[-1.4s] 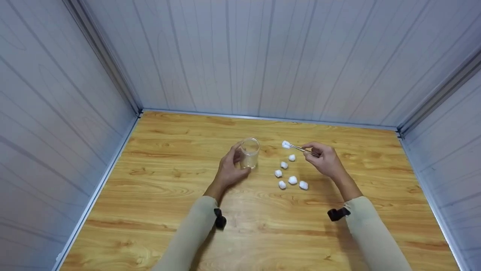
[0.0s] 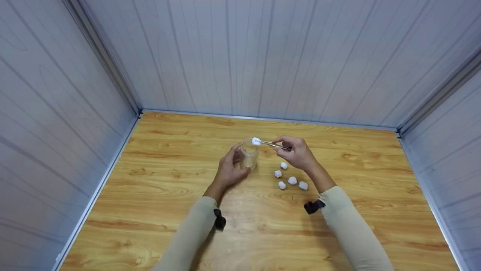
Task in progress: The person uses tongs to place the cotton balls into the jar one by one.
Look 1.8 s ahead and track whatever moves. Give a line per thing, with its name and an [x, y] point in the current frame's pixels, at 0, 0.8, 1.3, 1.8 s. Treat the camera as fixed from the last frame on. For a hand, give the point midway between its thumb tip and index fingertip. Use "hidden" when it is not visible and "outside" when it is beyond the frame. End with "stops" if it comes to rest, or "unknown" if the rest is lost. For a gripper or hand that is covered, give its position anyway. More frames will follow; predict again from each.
white cotton ball: [256, 142] [251, 158] stops

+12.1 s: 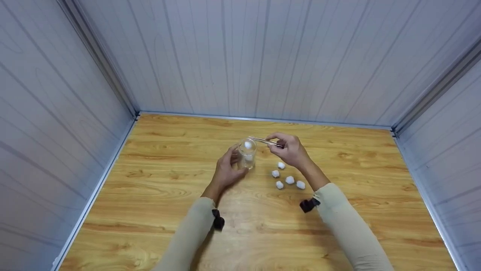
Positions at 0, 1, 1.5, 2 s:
metal tweezers: [266, 142] [272, 141] [277, 142] [284, 144]
white cotton ball: [248, 145] [244, 162] stops
right hand: [264, 142] [269, 141] [274, 142] [280, 144]

